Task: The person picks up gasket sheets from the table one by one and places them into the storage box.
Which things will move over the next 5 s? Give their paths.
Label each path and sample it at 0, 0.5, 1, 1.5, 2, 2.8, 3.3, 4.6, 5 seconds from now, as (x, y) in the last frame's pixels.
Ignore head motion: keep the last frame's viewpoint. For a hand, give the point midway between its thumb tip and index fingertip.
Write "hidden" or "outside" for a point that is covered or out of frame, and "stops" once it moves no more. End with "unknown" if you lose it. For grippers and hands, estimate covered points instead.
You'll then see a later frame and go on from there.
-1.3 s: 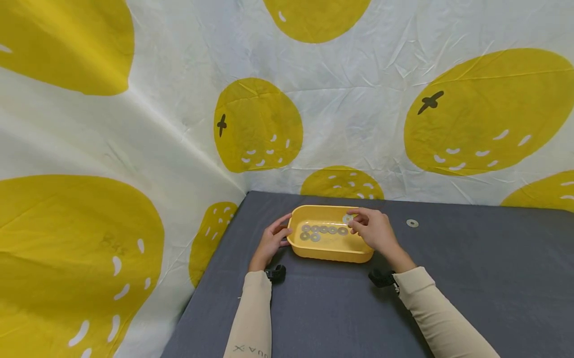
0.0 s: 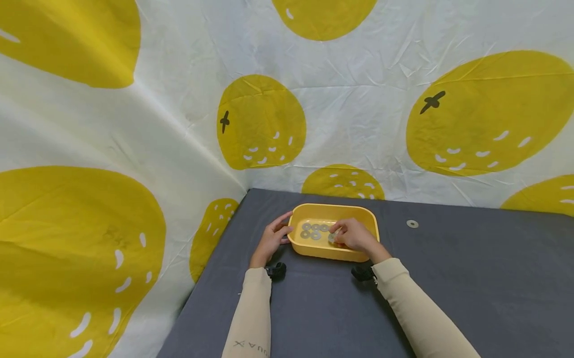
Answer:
right hand: (339, 237) (337, 237) (338, 237) (339, 227) (375, 201) (425, 216) (423, 223) stops

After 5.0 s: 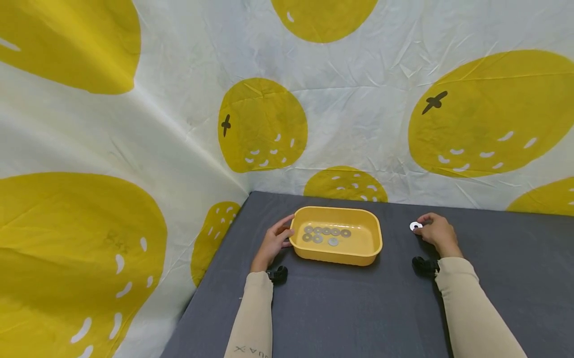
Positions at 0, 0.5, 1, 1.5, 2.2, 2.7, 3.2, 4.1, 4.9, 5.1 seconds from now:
silver metal ring gasket: (415, 226) (416, 226) (415, 224) (407, 216) (394, 206) (379, 204) (364, 208) (343, 228) (344, 238) (344, 239)
right hand: (426, 228) (424, 225) (423, 223) (415, 215) (401, 204) (387, 203) (372, 207) (350, 226) (350, 236) (349, 237)

